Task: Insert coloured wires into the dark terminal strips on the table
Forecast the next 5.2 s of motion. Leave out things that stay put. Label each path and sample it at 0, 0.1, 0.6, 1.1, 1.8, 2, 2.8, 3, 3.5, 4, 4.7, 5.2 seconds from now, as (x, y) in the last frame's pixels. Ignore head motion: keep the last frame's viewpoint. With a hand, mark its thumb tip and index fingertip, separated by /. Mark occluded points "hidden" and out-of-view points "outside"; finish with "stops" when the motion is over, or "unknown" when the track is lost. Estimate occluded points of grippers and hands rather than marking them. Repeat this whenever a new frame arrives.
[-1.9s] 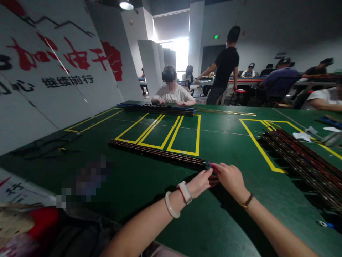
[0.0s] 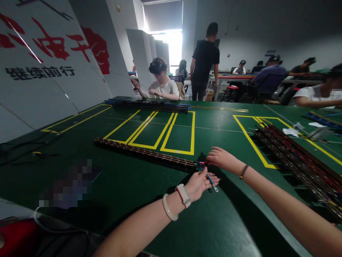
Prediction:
left hand: (206, 167)/(212, 175) (205, 169)/(215, 179) (207, 176)/(208, 192) (212, 175)/(207, 193) (214, 172)/(213, 194) (213, 171)/(213, 191) (208, 170)/(211, 176) (208, 170)/(213, 179) (211, 172)/(217, 182) (211, 173)/(215, 186) (212, 173)/(216, 185) (213, 180)/(206, 194)
right hand: (209, 161)/(207, 162) (211, 163)/(208, 160) (215, 167)/(210, 165) (216, 169)/(211, 165) (209, 186)/(208, 168) (213, 178)/(212, 174) (210, 182)/(207, 178) (210, 181)/(207, 173) (213, 173)/(210, 175) (203, 162)/(207, 167) (218, 169)/(213, 164) (216, 171)/(210, 166)

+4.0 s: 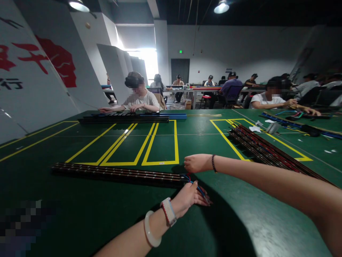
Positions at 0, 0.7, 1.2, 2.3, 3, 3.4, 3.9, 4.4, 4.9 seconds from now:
long dark terminal strip with red and blue wires: (120, 173) (119, 175) (119, 176) (129, 155) (145, 138) stops
dark terminal strip with yellow and green wires: hidden hidden hidden hidden hidden hidden (258, 151) (240, 150) (134, 173)
left hand: (198, 179)/(204, 192) (199, 179)/(205, 191) (201, 187)/(196, 204) (220, 232)/(209, 228) (216, 227)/(210, 220) (215, 218)/(206, 219) (216, 220)/(207, 220) (217, 225)/(207, 223) outside
right hand: (190, 169)/(193, 174) (204, 174)/(199, 169) (202, 176)/(196, 172) (186, 148)/(191, 145) (187, 136)/(190, 135) (219, 147)/(220, 141) (270, 172)/(282, 174) (256, 167)/(265, 168) (158, 183)/(163, 176)

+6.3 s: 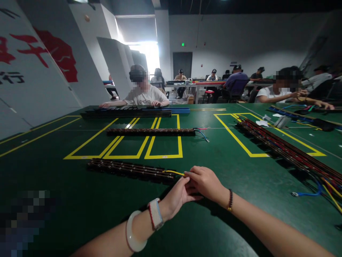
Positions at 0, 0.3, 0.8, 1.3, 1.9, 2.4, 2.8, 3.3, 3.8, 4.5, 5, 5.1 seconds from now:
left hand: (189, 177)/(197, 179) (186, 174)/(193, 178) (190, 176)/(194, 186) (191, 177)/(194, 188) (193, 177)/(195, 189) (192, 184)/(184, 196) (203, 206)/(196, 211) (200, 205)/(192, 215) (191, 177)/(197, 181) (185, 172)/(195, 181) (189, 178)/(194, 185) (189, 178)/(194, 185)
right hand: (190, 178)/(184, 175) (190, 183)/(187, 181) (196, 171)/(190, 172) (185, 163)/(184, 166) (198, 168)/(194, 163) (198, 171)/(194, 168) (188, 189)/(186, 167) (189, 182)/(190, 172) (197, 176)/(195, 179) (191, 180)/(186, 177) (182, 172)/(182, 174) (183, 172)/(182, 174)

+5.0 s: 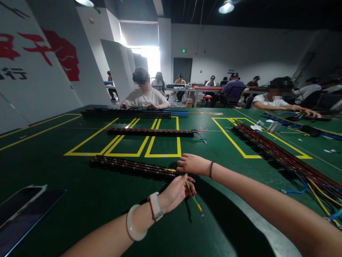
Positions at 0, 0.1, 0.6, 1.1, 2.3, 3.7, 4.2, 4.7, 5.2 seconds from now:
left hand: (188, 175)/(192, 181) (188, 175)/(192, 181) (191, 178)/(189, 187) (184, 184)/(178, 193) (187, 185)/(185, 199) (182, 177)/(186, 186) (184, 178)/(187, 191) (185, 186)/(178, 192) (191, 203)/(185, 209)
right hand: (181, 170)/(180, 172) (182, 170)/(181, 171) (192, 172)/(189, 171) (192, 174)/(189, 171) (190, 178)/(190, 176) (188, 169)/(180, 166) (189, 178)/(186, 171) (192, 172)/(188, 169) (182, 181)/(181, 166)

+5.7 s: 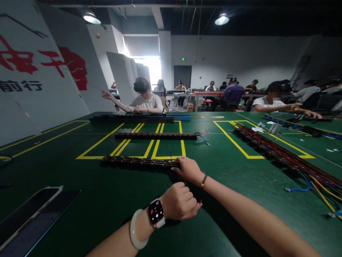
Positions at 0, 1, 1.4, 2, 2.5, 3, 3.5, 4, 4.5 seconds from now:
dark terminal strip with yellow and green wires: (141, 163) (140, 141) (140, 141) (142, 141) stops
dark terminal strip with blue, yellow and red wires: hidden (260, 148) (265, 146) (273, 149) (272, 152) (233, 147) (160, 176) (154, 168) (159, 169)
left hand: (198, 205)/(190, 207) (197, 201)/(189, 205) (193, 185)/(189, 190) (178, 152)/(175, 155) (179, 155)/(178, 153) (204, 178)/(201, 180) outside/(215, 251) (201, 206)/(193, 216) (196, 185)/(200, 199)
right hand: (173, 168)/(176, 163) (190, 151)/(189, 144) (275, 162)/(288, 160) (286, 159)/(291, 162) (296, 162)/(299, 166) (259, 164)/(260, 164) (177, 178)/(178, 175) (188, 188)/(192, 177) (194, 184)/(195, 182)

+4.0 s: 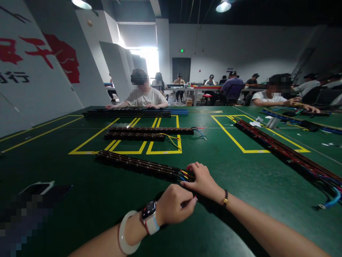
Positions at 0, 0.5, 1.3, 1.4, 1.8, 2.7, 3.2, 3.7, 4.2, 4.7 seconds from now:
dark terminal strip with blue, yellow and red wires: (139, 164) (144, 164) (145, 166) (145, 166) (144, 165) (140, 166) (138, 166) (138, 167) (134, 168) (121, 172)
left hand: (194, 201)/(186, 210) (189, 179)/(194, 194) (189, 182)/(187, 190) (189, 181)/(189, 187) (189, 176)/(191, 182) (185, 175)/(189, 180) (185, 175)/(189, 182) (186, 175)/(189, 182) (183, 178)/(191, 183) (187, 182)/(191, 184)
right hand: (182, 183)/(187, 171) (188, 179)/(189, 177) (189, 181)/(191, 178) (189, 179)/(189, 177) (189, 177)/(189, 179) (188, 180)/(182, 178) (191, 173)/(183, 170) (191, 174)/(183, 170) (192, 185)/(185, 184) (162, 159)/(162, 160)

